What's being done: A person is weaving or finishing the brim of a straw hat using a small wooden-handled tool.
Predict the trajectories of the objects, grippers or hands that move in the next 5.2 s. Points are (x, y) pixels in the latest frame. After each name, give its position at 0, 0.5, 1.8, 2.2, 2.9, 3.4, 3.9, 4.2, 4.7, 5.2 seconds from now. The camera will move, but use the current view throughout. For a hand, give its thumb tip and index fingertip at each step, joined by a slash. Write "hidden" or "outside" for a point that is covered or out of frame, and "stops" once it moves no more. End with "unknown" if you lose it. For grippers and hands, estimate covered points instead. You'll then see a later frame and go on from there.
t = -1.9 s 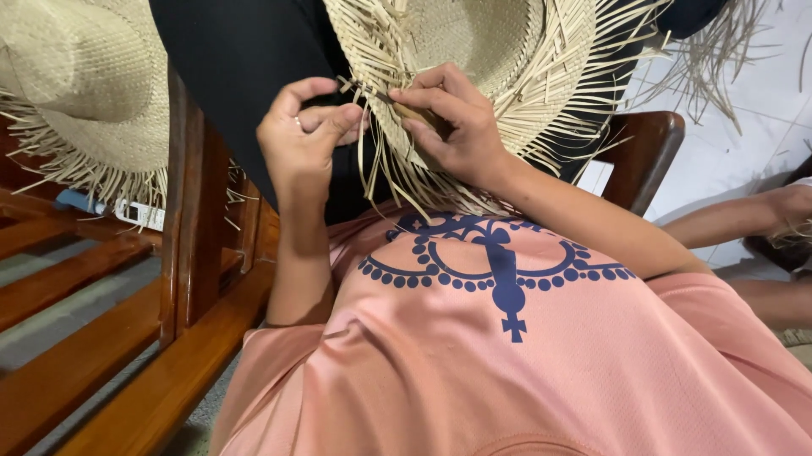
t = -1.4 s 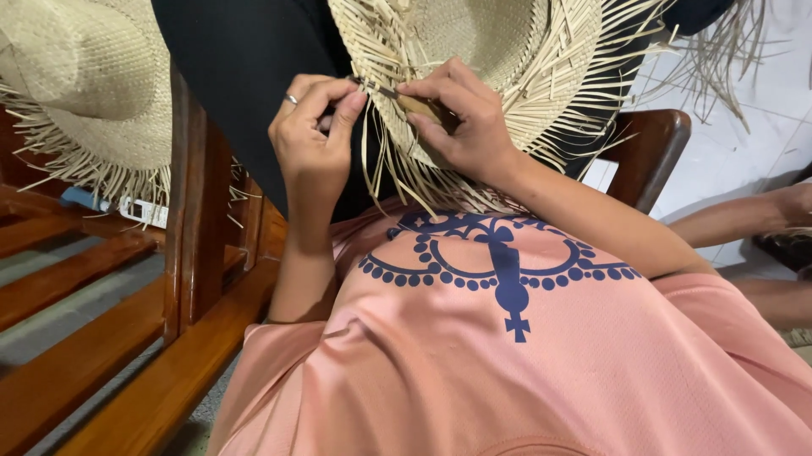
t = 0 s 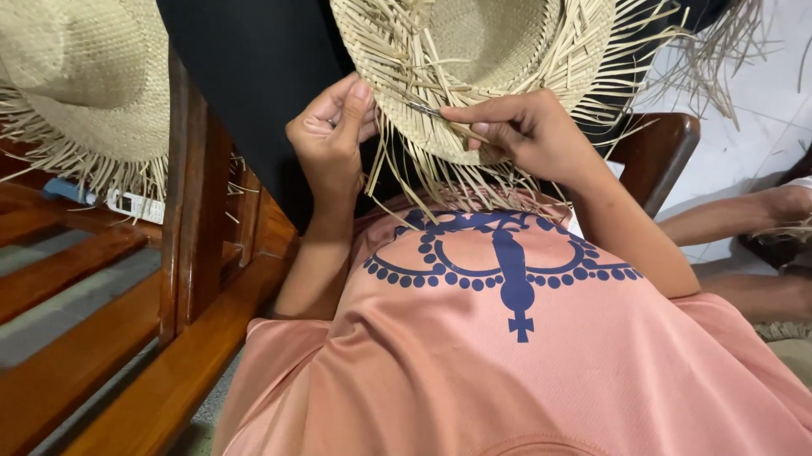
small wooden-handled tool: (452, 124) (446, 121) (438, 75) (429, 112) (429, 111) (427, 113) (422, 113) (419, 105) (418, 107) (419, 113)
left hand: (363, 87)/(362, 73) (364, 84)/(371, 86) (385, 104)/(375, 84) (386, 101)/(375, 89) (385, 101)/(380, 84) (379, 98)/(378, 89) (376, 98)/(375, 88) (375, 96)/(374, 90) (378, 98)/(375, 96) (366, 85)/(374, 104)
right hand: (475, 129)/(445, 114) (460, 129)/(437, 110) (410, 96)/(456, 108) (459, 124)/(434, 97) (470, 130)/(432, 102) (443, 124)/(424, 101) (430, 126)/(424, 107) (428, 119)/(428, 102) (430, 120)/(424, 105) (426, 125)/(422, 104)

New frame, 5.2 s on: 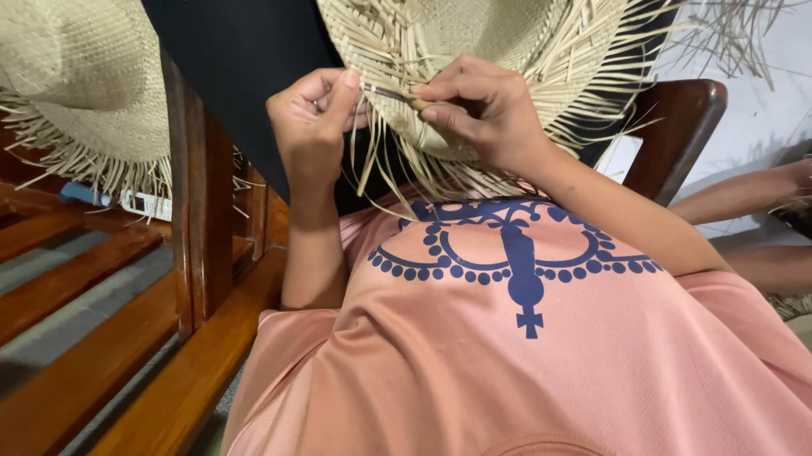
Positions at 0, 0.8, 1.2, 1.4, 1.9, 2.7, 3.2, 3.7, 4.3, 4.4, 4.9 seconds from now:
straw hat with fringed brim: (475, 46) (481, 41) (490, 32) (486, 23) (480, 10) (471, 7) (469, 9) (468, 10) outside outside (450, 6)
small wooden-handled tool: (412, 101) (403, 96) (403, 83) (404, 84) (404, 83) (401, 86) (401, 85) (403, 86) (383, 76) (385, 75) (397, 99)
left hand: (353, 75)/(363, 95) (363, 93)/(364, 108) (336, 90)/(353, 76) (336, 70)/(361, 70) (338, 76)/(352, 89) (356, 69)/(348, 62) (342, 58)/(354, 57) (344, 52)/(341, 68) (349, 65)/(359, 73) (354, 60)/(359, 59) (346, 63)/(357, 66)
right hand: (420, 114)/(415, 92) (409, 105)/(407, 84) (408, 103)/(414, 83) (412, 104)/(412, 81) (408, 102)/(410, 85) (410, 105)/(409, 88) (408, 103)/(409, 80) (403, 105)/(406, 79) (385, 97)/(390, 63) (385, 95)/(392, 58) (415, 117)/(395, 96)

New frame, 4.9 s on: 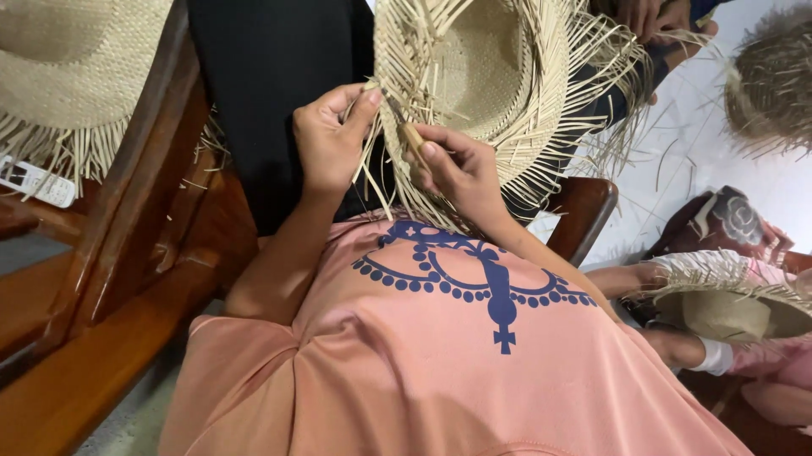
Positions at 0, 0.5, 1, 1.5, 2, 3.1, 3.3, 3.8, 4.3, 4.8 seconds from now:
straw hat with fringed brim: (472, 76) (474, 83) (478, 85) (477, 91) (481, 93) stops
small wooden-handled tool: (410, 133) (430, 159) (434, 159) (462, 133) (434, 103) (423, 122) (424, 120) (418, 118) (418, 113) (417, 109)
left hand: (376, 92)/(381, 98) (377, 85)/(380, 78) (388, 94)/(387, 101) (381, 94)/(387, 105) (390, 105)/(394, 116) (397, 101)/(399, 113) (396, 101)/(396, 118) (395, 98)/(400, 104) stops
right hand: (422, 151)/(409, 131) (448, 173)/(430, 146) (428, 180)/(428, 159) (429, 135)/(420, 132) (402, 104)/(420, 119) (441, 150)/(432, 122) (440, 149)/(433, 121) (438, 143)/(430, 121) (432, 137)/(427, 117) (431, 129)/(422, 112)

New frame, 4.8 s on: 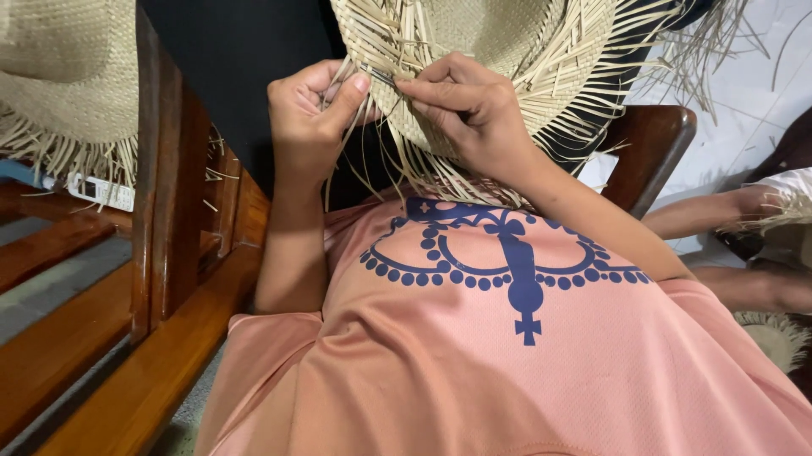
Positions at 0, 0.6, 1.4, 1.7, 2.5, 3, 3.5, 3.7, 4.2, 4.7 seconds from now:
small wooden-handled tool: (392, 81) (394, 99) (402, 93) (401, 90) (396, 94) (400, 80) (402, 87) (402, 87) stops
left hand: (367, 77)/(375, 82) (351, 65)/(362, 92) (361, 85)/(364, 72) (361, 86)/(365, 95) (346, 68)/(358, 79) (331, 73)/(334, 75) (338, 68)/(344, 71) (340, 67)/(343, 71) (341, 61)/(363, 55) (331, 62)/(329, 74)
right hand: (414, 102)/(397, 84) (409, 113)/(398, 97) (420, 103)/(407, 94) (421, 99)/(408, 94) (403, 118)/(403, 84) (407, 107)/(406, 76) (410, 112)/(408, 82) (410, 110)/(409, 82) (406, 118)/(409, 88) (401, 115)/(405, 86)

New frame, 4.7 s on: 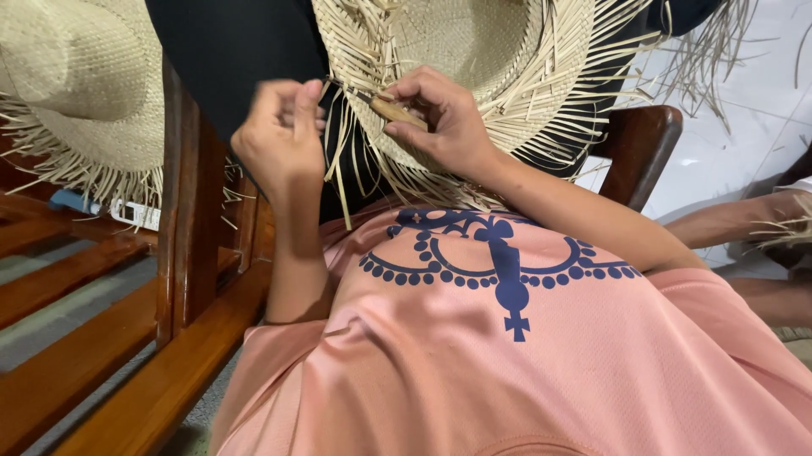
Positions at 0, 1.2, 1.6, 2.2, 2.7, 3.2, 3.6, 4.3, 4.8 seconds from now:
small wooden-handled tool: (378, 105) (458, 119) (473, 119) (472, 116) (468, 79) (396, 101) stops
left hand: (315, 83)/(315, 93) (335, 85)/(347, 95) (338, 82)/(345, 80) (350, 85)/(352, 111) (346, 81)/(347, 120) (350, 96)/(357, 110) (349, 93)/(358, 98) (347, 91)/(357, 102) (348, 91)/(356, 110)
right hand: (383, 126)/(385, 100) (482, 118)/(445, 115) (494, 113)/(461, 117) (494, 110)/(460, 111) (477, 95)/(449, 81) (418, 114)/(402, 100) (421, 108)/(406, 91) (416, 117)/(402, 94) (417, 115)/(405, 93)

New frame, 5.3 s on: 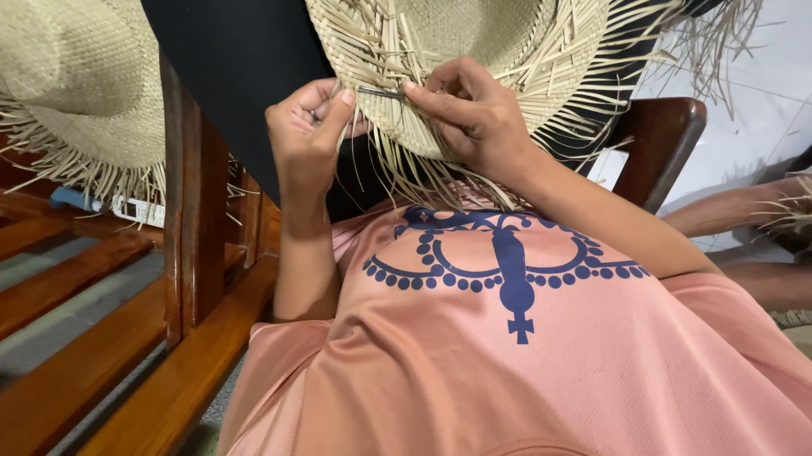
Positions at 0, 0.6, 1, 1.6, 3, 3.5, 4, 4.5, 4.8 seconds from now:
left hand: (351, 90)/(359, 106) (352, 92)/(358, 109) (351, 91)/(359, 106) (352, 91)/(359, 107) (345, 99)/(350, 108) (349, 108)/(354, 99) (313, 89)/(333, 77) (336, 122)/(341, 136) (340, 111)/(339, 116)
right hand: (417, 111)/(404, 92) (408, 116)/(397, 88) (414, 119)/(398, 91) (415, 120)/(398, 95) (417, 106)/(409, 91) (404, 113)/(401, 92) stops

